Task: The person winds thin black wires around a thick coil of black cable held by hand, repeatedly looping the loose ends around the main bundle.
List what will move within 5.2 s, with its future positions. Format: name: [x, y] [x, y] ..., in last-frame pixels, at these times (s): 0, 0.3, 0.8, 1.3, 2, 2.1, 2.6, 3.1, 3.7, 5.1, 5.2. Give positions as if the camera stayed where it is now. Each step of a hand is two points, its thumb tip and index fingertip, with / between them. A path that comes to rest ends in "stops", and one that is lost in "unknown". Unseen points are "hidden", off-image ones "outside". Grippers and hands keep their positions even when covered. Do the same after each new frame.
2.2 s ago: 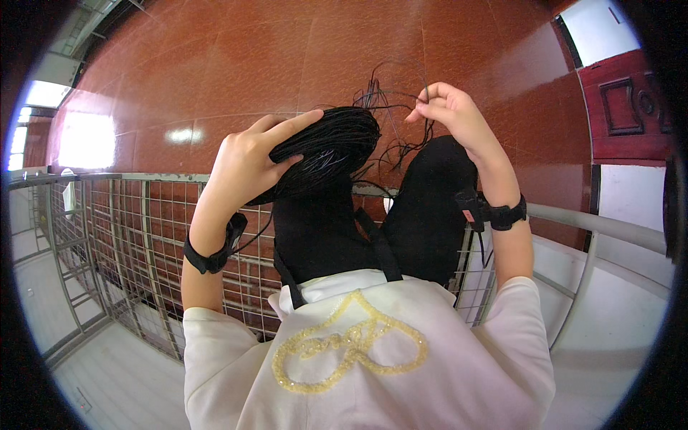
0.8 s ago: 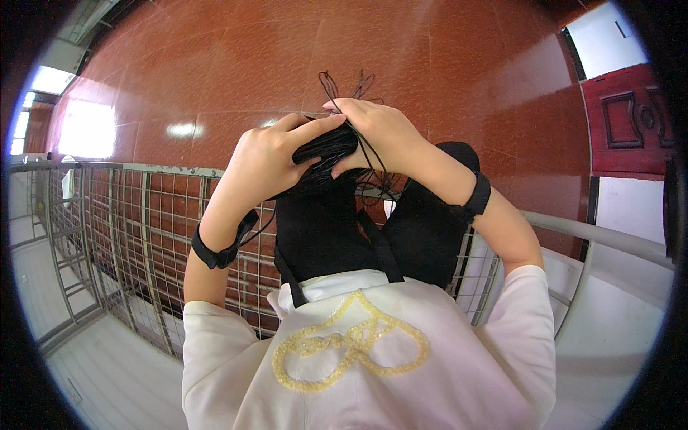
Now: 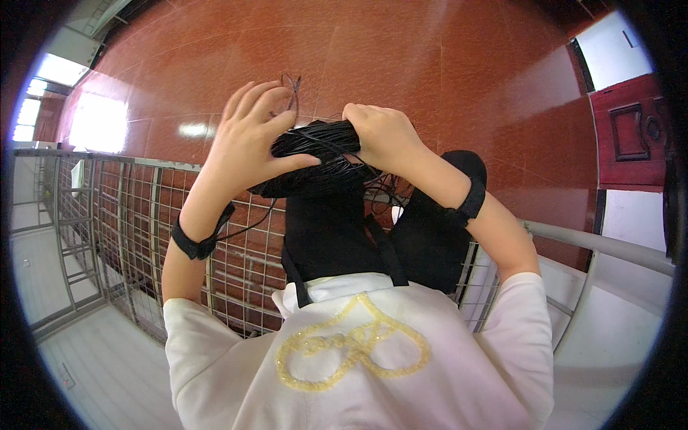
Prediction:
coil of black cable: [315, 157] [310, 159] [309, 159] [321, 145] [327, 141] [330, 140] [319, 148] [315, 139] [323, 155] [341, 158] [341, 158]
left hand: [310, 156]/[291, 116] [284, 176]/[281, 132] [262, 162]/[251, 146] [265, 207]/[222, 201] [362, 219]/[368, 227] [382, 222]/[388, 228] [429, 219]/[436, 197] [357, 209]/[375, 173] [307, 161]/[306, 129] [309, 164]/[310, 137] [309, 164]/[309, 137]
right hand: [345, 149]/[352, 121] [340, 151]/[347, 126] [341, 149]/[352, 125] [358, 142]/[373, 113] [361, 140]/[377, 111] [366, 140]/[379, 111] [352, 144]/[363, 114] [350, 148]/[363, 117] [345, 122]/[345, 100] [448, 126]/[452, 128] [444, 115]/[448, 120]

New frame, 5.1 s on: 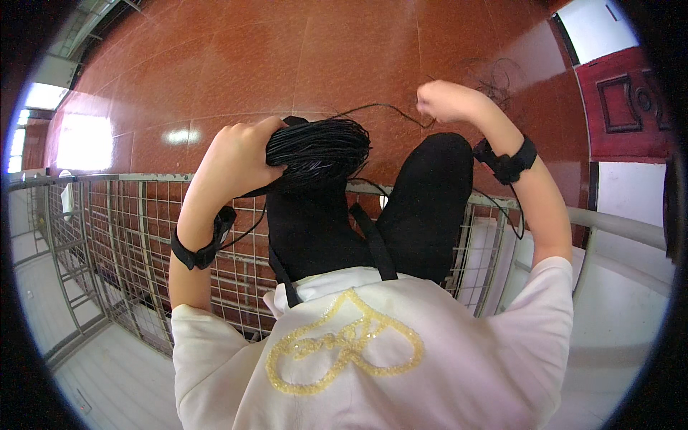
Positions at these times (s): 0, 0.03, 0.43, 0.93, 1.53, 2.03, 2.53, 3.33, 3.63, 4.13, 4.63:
coil of black cable: [312, 154] [312, 153] [301, 155] [297, 155] [292, 151] [291, 151] [291, 150] [297, 150] stops
left hand: [280, 164]/[277, 136] [280, 164]/[277, 136] [274, 167]/[264, 139] [274, 162]/[256, 138] [270, 160]/[255, 132] [266, 158]/[257, 130] [267, 158]/[256, 129] [275, 157]/[261, 129] [276, 157]/[262, 128] stops
right hand: [425, 108]/[431, 109] [420, 97]/[425, 102] [479, 54]/[475, 56] [471, 88]/[445, 65] [460, 85]/[438, 66] [442, 116]/[384, 75] [438, 64]/[406, 61] [482, 44]/[470, 33] [510, 49]/[488, 36] [497, 94]/[476, 91] [403, 187]/[399, 187]

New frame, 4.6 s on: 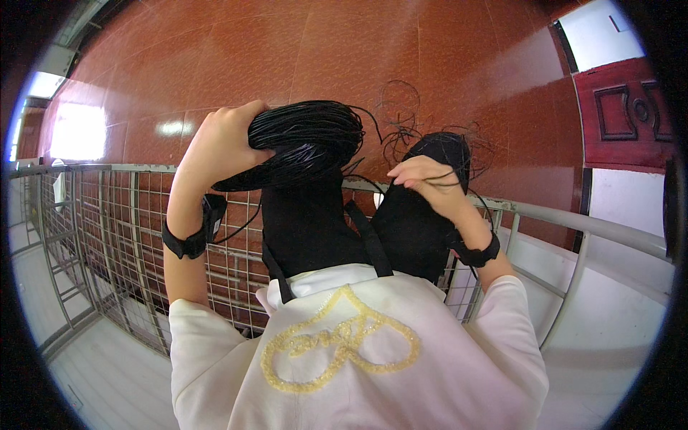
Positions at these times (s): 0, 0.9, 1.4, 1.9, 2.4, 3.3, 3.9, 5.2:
right hand: [404, 185]/[399, 184] [464, 125]/[443, 120] [511, 106]/[493, 96] [514, 130]/[505, 125] [525, 120]/[516, 110] [545, 122]/[535, 113] [575, 118]/[571, 113] [428, 53]/[378, 64]

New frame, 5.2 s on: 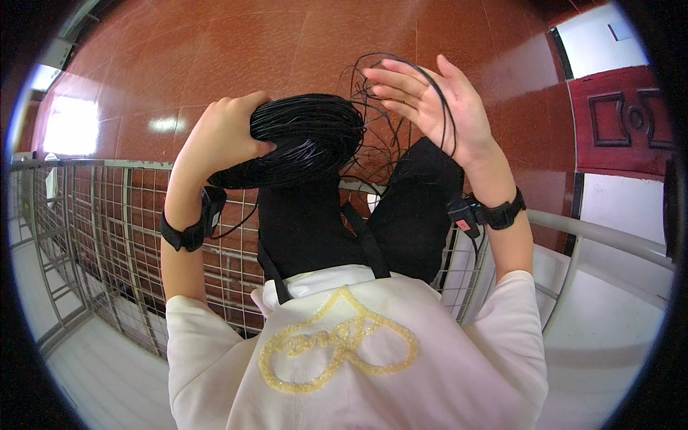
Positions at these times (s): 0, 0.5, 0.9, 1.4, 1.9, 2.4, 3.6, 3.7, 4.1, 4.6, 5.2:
coil of black cable: [298, 140] [294, 141] [297, 141] [289, 139] [278, 151] [293, 149] [288, 144] [290, 148] [283, 131] [274, 155] [297, 147]
left hand: [271, 145]/[266, 109] [269, 146]/[263, 113] [284, 149]/[278, 121] [298, 150]/[278, 103] [249, 169]/[219, 136] [272, 188]/[275, 167] [269, 203]/[258, 190] [284, 201]/[273, 184] [348, 190]/[354, 174] [331, 219]/[356, 191] [270, 156]/[257, 128]
right hand: [437, 59]/[386, 67] [367, 111]/[348, 56] [311, 174]/[297, 105] [305, 143]/[301, 111] [312, 145]/[308, 119] [311, 140]/[303, 118] [333, 139]/[331, 105] [335, 140]/[334, 109] [344, 122]/[347, 89] [313, 148]/[311, 119] [359, 111]/[353, 109]

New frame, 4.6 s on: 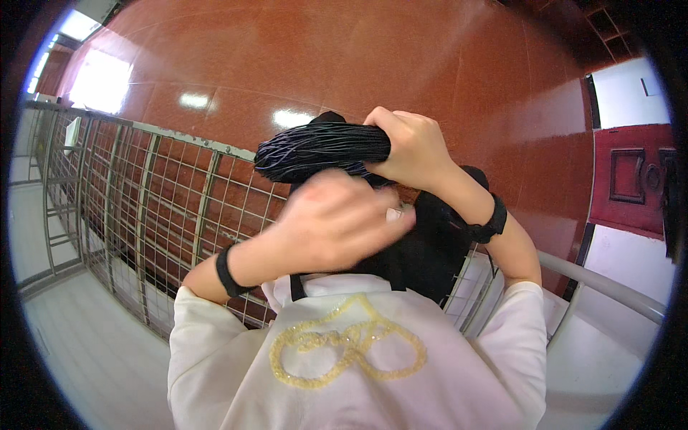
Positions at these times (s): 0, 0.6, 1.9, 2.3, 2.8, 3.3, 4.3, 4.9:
coil of black cable: [325, 153] [346, 151] [340, 155] [336, 150] [333, 156] [332, 153] [352, 155] [373, 154]
left hand: [371, 223]/[402, 202] [319, 154]/[312, 124] [302, 163]/[293, 136] [303, 172]/[302, 121] [319, 163]/[312, 138] [308, 158]/[292, 134] [335, 165]/[329, 126] [353, 168]/[339, 130]
right hand: [363, 155]/[367, 128] [409, 130]/[402, 126] [361, 180]/[370, 137] [367, 161]/[382, 135] [347, 167]/[352, 130] [354, 172]/[367, 119] [368, 175]/[388, 133] [410, 146]/[419, 143]

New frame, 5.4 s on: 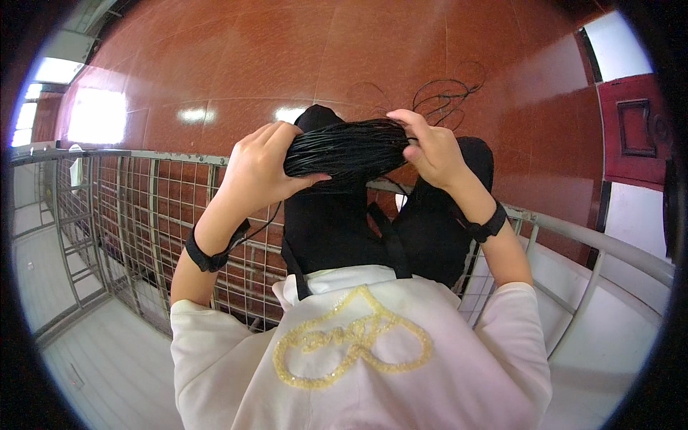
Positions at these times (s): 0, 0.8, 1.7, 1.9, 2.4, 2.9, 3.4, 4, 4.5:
coil of black cable: [346, 153] [325, 151] [325, 151] [327, 146] [323, 144] [325, 137] [311, 129] [300, 134] [307, 133]
left hand: [320, 174]/[296, 139] [294, 173]/[271, 141] [300, 168]/[281, 139] [295, 162]/[278, 132] [301, 154]/[324, 101] [296, 155]/[318, 99] [285, 144]/[299, 85] [281, 143]/[284, 83] [287, 148]/[296, 89]
right hand: [386, 158]/[391, 114] [369, 172]/[387, 140] [357, 164]/[358, 119] [373, 159]/[370, 113] [370, 155]/[376, 127] [305, 164]/[299, 158] [289, 157]/[276, 148] [341, 184]/[324, 179] [312, 143]/[300, 144]

